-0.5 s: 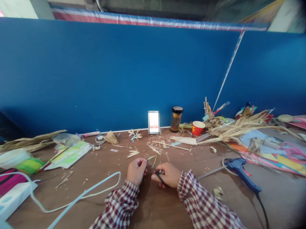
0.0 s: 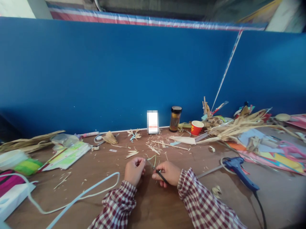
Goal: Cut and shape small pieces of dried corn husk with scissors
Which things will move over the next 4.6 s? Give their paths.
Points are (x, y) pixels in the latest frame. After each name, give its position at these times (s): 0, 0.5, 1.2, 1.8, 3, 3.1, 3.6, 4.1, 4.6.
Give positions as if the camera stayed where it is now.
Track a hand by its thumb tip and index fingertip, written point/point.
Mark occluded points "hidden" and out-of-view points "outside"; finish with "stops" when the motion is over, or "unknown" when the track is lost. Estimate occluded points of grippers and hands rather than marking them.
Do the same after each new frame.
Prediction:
black-handled scissors: (157, 172) (165, 151) (169, 148) (164, 151) (161, 156) (160, 158) (164, 154) (163, 155) (167, 151)
thin dried corn husk strip: (152, 157) (152, 156) (160, 155) (155, 161) (153, 163) (152, 162) (152, 161) (152, 160) (156, 158)
left hand: (146, 159)/(146, 162) (144, 157)/(145, 152) (159, 157)/(159, 157) (155, 153)/(154, 152) (149, 156)/(149, 154) (149, 156)/(149, 154) (146, 156)/(146, 153) (146, 156)/(146, 152) (151, 157)/(153, 156)
right hand: (151, 177)/(155, 179) (162, 151)/(158, 153) (166, 147)/(163, 149) (157, 156)/(158, 152) (154, 164)/(155, 156) (154, 167)/(154, 157) (157, 160)/(158, 152) (156, 161)/(156, 154) (162, 155)/(162, 151)

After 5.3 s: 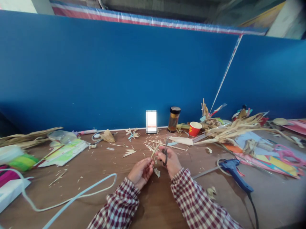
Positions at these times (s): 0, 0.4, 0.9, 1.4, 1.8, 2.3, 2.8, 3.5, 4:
black-handled scissors: (166, 151) (165, 151) (164, 151) (165, 150) (164, 151) (151, 162) (151, 161) stops
thin dried corn husk strip: (153, 156) (157, 160) (157, 161) (157, 162) (149, 158) (144, 152) stops
left hand: (151, 159)/(151, 159) (158, 163)/(157, 161) (158, 162)/(157, 166) (158, 164)/(157, 166) (151, 157)/(150, 158) (145, 154)/(145, 155) (148, 155)/(147, 158) stops
right hand: (158, 152)/(160, 148) (157, 156)/(159, 149) (156, 157)/(159, 150) (158, 154)/(161, 149) (159, 150)/(159, 149) (149, 170)/(150, 168) stops

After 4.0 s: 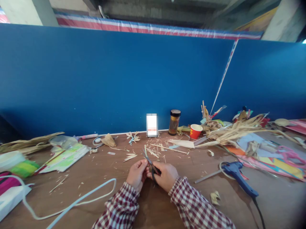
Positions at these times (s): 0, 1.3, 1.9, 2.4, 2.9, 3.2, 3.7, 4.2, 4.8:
black-handled scissors: (151, 165) (151, 165) (151, 165) (151, 165) (152, 165) (151, 164) (151, 165) (152, 165) (163, 158)
thin dried corn husk strip: (146, 155) (147, 155) (147, 155) (147, 155) (147, 156) (147, 155) (147, 155) (148, 155) (155, 160)
left hand: (150, 160)/(148, 162) (151, 161)/(149, 163) (151, 161)/(149, 163) (151, 161)/(149, 163) (151, 162)/(149, 163) (151, 162)/(149, 163) (151, 162)/(149, 163) (151, 161)/(149, 163) (156, 163)/(154, 166)
right hand: (150, 174)/(153, 172) (151, 172)/(155, 173) (151, 171)/(155, 172) (150, 172)/(154, 172) (150, 174)/(155, 172) (151, 172)/(155, 172) (150, 173)/(155, 172) (150, 174)/(154, 171) (156, 162)/(157, 154)

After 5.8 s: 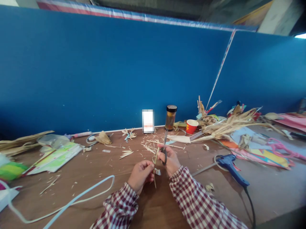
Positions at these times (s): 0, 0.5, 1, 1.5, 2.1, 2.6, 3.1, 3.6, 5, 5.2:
black-handled scissors: (164, 148) (164, 148) (158, 155) (157, 155) (156, 156) (156, 156) (157, 156) (155, 157) (149, 161) (149, 162)
thin dried corn husk strip: (155, 163) (151, 164) (151, 157) (151, 157) (151, 156) (151, 156) (149, 156) (145, 155) (141, 153) (142, 153)
left hand: (156, 163)/(154, 167) (153, 160)/(151, 162) (151, 159)/(150, 161) (152, 159)/(150, 160) (152, 160)/(151, 162) (153, 161)/(151, 160) (153, 161)/(151, 162) (149, 158)/(147, 159) (145, 157)/(143, 162) (145, 157)/(143, 162)
right hand: (157, 152)/(159, 146) (156, 153)/(158, 146) (151, 161)/(153, 153) (151, 162)/(152, 153) (151, 163)/(151, 154) (152, 163)/(152, 153) (152, 163)/(153, 153) (150, 162)/(151, 154) (150, 169)/(151, 164) (150, 169)/(152, 165)

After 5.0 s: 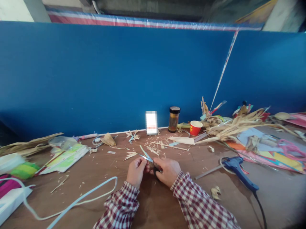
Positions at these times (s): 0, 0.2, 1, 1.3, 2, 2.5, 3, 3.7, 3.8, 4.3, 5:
black-handled scissors: (153, 163) (153, 163) (150, 164) (150, 163) (152, 164) (153, 164) (153, 164) (163, 152) (165, 152) (168, 151) (168, 152)
right hand: (154, 171)/(155, 166) (154, 171)/(156, 167) (154, 170)/(155, 167) (153, 170)/(155, 167) (152, 171)/(155, 167) (153, 170)/(155, 167) (153, 170)/(156, 167) (163, 159)/(167, 153) (166, 160)/(170, 154) (173, 156)/(172, 154) (165, 154)/(162, 155)

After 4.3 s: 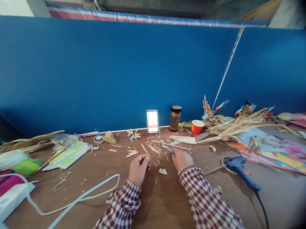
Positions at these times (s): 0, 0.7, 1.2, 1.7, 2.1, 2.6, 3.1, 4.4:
thin dried corn husk strip: (149, 156) (151, 157) (155, 158) (156, 160) (157, 161) (158, 157) (154, 156) (158, 159)
left hand: (150, 156)/(150, 158) (153, 158)/(153, 160) (155, 161)/(156, 164) (155, 162)/(156, 167) (155, 161)/(156, 165) (155, 161)/(155, 164) (155, 160)/(155, 163) (157, 161)/(156, 164)
right hand: (174, 155)/(173, 153) (166, 153)/(163, 154) (156, 161)/(154, 161) (158, 162)/(158, 164) (161, 154)/(162, 156) (173, 144)/(173, 146) unknown

